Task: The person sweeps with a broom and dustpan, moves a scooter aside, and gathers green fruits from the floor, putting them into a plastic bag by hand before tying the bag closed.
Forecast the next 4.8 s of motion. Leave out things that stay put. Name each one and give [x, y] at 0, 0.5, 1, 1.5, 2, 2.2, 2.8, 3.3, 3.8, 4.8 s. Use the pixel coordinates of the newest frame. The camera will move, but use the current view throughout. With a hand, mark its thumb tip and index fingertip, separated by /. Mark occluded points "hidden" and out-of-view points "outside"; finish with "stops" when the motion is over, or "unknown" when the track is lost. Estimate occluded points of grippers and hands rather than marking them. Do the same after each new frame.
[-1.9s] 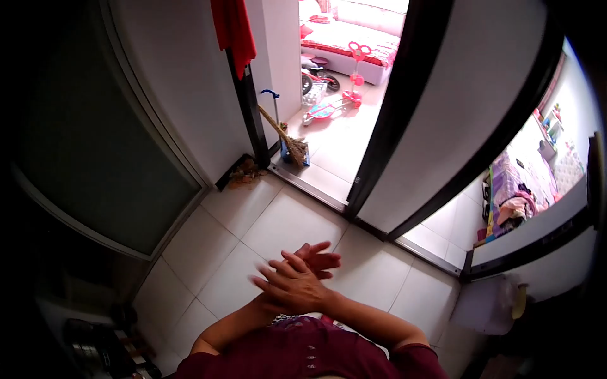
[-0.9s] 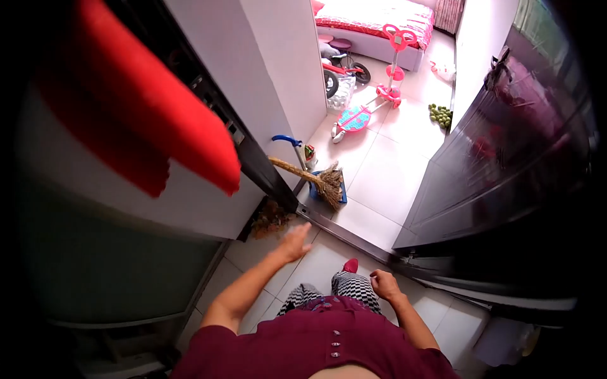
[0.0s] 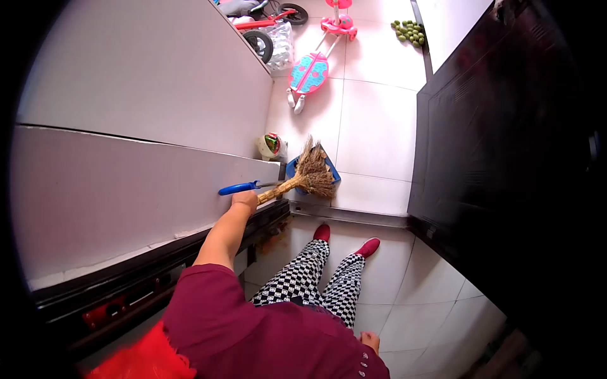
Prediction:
straw broom: [299, 180] [321, 181] [376, 220] [397, 276] [381, 286] [382, 279] [388, 264] [383, 271] [391, 252] [417, 187]
blue long-handled dustpan: [308, 172] [308, 172] [308, 172] [314, 171] [314, 170] [314, 169] [313, 173] [320, 182] stops
left hand: [252, 202]/[251, 199] [321, 218]/[311, 211] [371, 280]/[369, 265] [267, 189]/[254, 169] [258, 197]/[259, 190] [255, 195]/[258, 190] [272, 207]/[268, 200] [280, 215]/[275, 209] [279, 213]/[275, 208] [281, 176]/[278, 172]
right hand: [363, 331]/[362, 331] [359, 251]/[355, 252] [371, 253]/[368, 254] [387, 328]/[382, 331] [382, 313]/[377, 315] [380, 312]/[375, 314] [372, 314]/[369, 316] [369, 321]/[367, 322] [366, 323]/[365, 324] [449, 234]/[450, 239]

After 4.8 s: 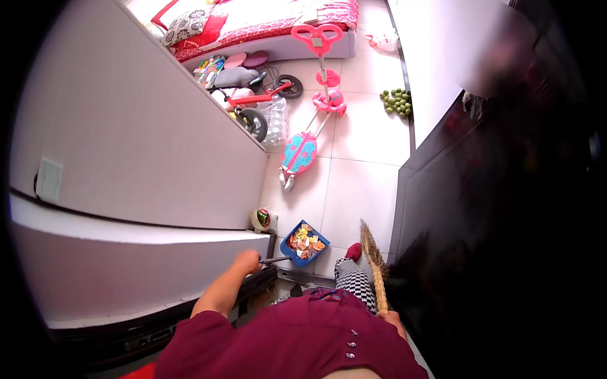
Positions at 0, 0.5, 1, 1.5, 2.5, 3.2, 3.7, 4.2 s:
straw broom: [376, 265] [379, 261] [380, 275] [363, 339] outside [410, 375] [410, 364] [401, 356]
blue long-handled dustpan: [303, 244] [313, 225] [315, 229] [315, 245] [387, 361] [408, 349] [406, 350] [391, 339]
left hand: [259, 266]/[258, 261] [275, 259]/[273, 255] [279, 253]/[277, 250] [276, 267]/[272, 264] outside/[386, 377] [435, 358]/[436, 355] [432, 363]/[433, 359] [331, 356]/[340, 348]
right hand: [378, 314]/[379, 317] [382, 304]/[383, 309] [378, 313]/[378, 316] outside outside [426, 374]/[426, 375] [436, 350]/[436, 349] [429, 340]/[428, 341]

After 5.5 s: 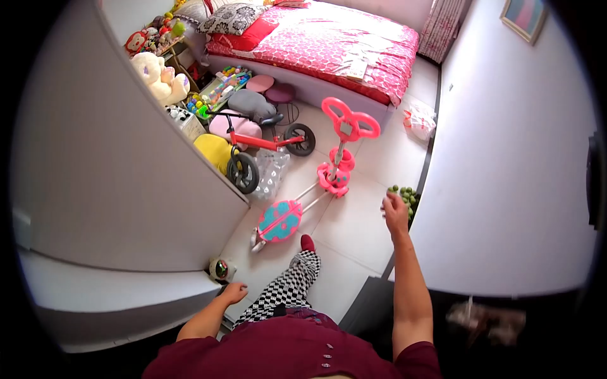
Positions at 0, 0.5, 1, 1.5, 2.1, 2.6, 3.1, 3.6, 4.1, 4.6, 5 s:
pink and blue scooter: [311, 197] [312, 194] [327, 166] [328, 141] [330, 146] stops
left hand: [248, 292]/[247, 287] [291, 190]/[289, 189] [316, 191]/[311, 194] [340, 157]/[336, 158] [337, 177]/[336, 178] [362, 181]/[358, 183] [390, 182]/[387, 177] [400, 200]/[400, 191] [401, 187]/[402, 181] [414, 87]/[413, 81] [407, 84]/[407, 79]
right hand: [384, 201]/[386, 195] [357, 121]/[359, 116] [354, 72]/[355, 72] [366, 54]/[366, 50] [386, 192]/[388, 194] [393, 202]/[387, 207] [396, 214]/[389, 222] [400, 205]/[394, 209] [400, 207]/[395, 212] [411, 200]/[409, 203] [418, 140]/[419, 140]

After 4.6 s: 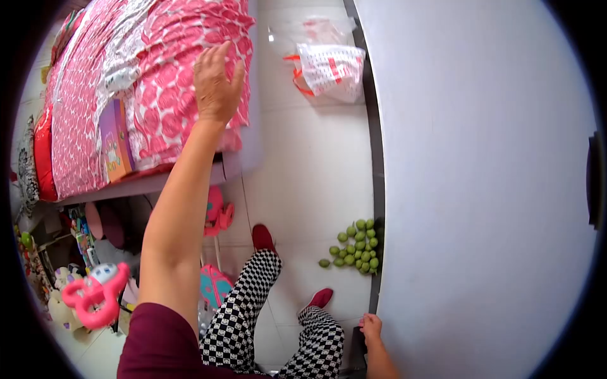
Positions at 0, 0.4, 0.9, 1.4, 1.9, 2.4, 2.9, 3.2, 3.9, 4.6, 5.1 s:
white bag with red print and handles: [328, 69] [328, 69] [333, 61] outside outside outside outside outside hidden hidden hidden
clear plastic bag with red lettering: [318, 31] [318, 31] [318, 31] [318, 31] [318, 31] [318, 42] [318, 49] [351, 89] [328, 310] [290, 309] [308, 255]
left hand: [241, 64]/[226, 45] [229, 47]/[220, 30] [234, 53]/[226, 41] [233, 57]/[226, 45] [233, 56]/[226, 45] [238, 57]/[227, 52] [237, 55]/[229, 43] [272, 75]/[264, 30] [279, 316]/[273, 323] [261, 317]/[269, 314] [280, 272]/[282, 269]
right hand: [363, 313]/[362, 312] [340, 172]/[343, 165] [309, 69]/[308, 67] outside outside [286, 65]/[284, 64] [322, 65]/[319, 59] [373, 129]/[366, 124] [362, 339]/[360, 341] [334, 315]/[330, 314] [351, 268]/[351, 263]

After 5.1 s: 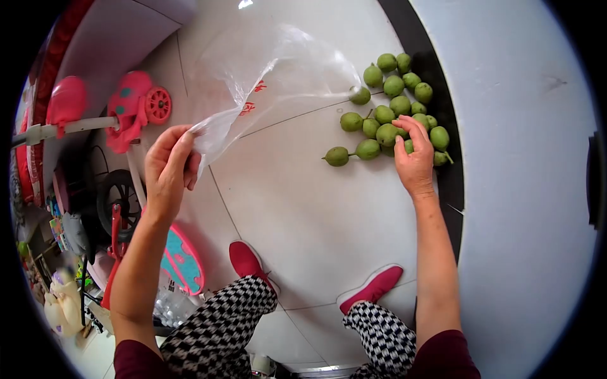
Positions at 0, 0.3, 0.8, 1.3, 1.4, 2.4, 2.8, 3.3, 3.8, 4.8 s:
clear plastic bag with red lettering: [266, 85] [265, 80] [248, 90] [232, 86] [233, 89] [234, 161] [188, 122] [223, 136] [246, 190] [242, 164]
green fruit: hidden [385, 142] [395, 169] [335, 166] [326, 160] [378, 158] [339, 172] [351, 181] [366, 193] [290, 225]
left hand: [184, 133]/[196, 133] [215, 118]/[221, 119] [283, 166]/[291, 143] [223, 122]/[237, 99] [221, 120]/[236, 97] [170, 138]/[179, 132] [109, 88]/[125, 82] [208, 171]/[225, 198] [176, 144]/[182, 154] [188, 102]/[204, 109]
right hand: [400, 140]/[397, 124] [385, 142]/[384, 125] [405, 146]/[394, 141] [332, 133]/[334, 138] [315, 128]/[327, 126] [379, 116]/[369, 119] [339, 140]/[334, 128] [326, 121]/[342, 83] [385, 135]/[354, 133] [279, 200]/[266, 185]

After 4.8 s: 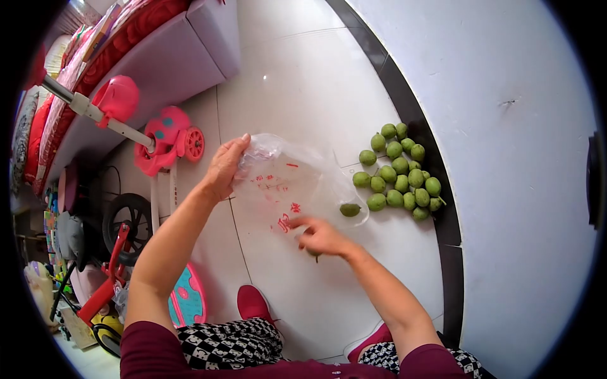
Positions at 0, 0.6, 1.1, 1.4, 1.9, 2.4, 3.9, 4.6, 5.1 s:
clear plastic bag with red lettering: [289, 185] [291, 185] [284, 179] [285, 183] [288, 179] [291, 176] [300, 179] [297, 179] [304, 176]
green fruit: [314, 252] [296, 212] stops
green fruit: [377, 202] [377, 202] [374, 203] [379, 188] [306, 172] stops
green fruit: [350, 209] [350, 209] [350, 209] [350, 209] [350, 209] [354, 209] [280, 186] stops
left hand: [246, 135]/[256, 145] [244, 145]/[249, 153] [241, 140]/[247, 149] [258, 148]/[266, 158] [268, 152]/[276, 161] [273, 149]/[282, 159] [276, 144]/[284, 152] [269, 144]/[278, 151] [276, 135]/[285, 142]
right hand: [303, 235]/[291, 223] [325, 199]/[321, 192] [373, 208]/[371, 198] [374, 193]/[376, 181] [355, 185]/[355, 178] [359, 213]/[354, 198] [358, 181]/[365, 167] [355, 187]/[361, 177] [392, 183]/[395, 170]

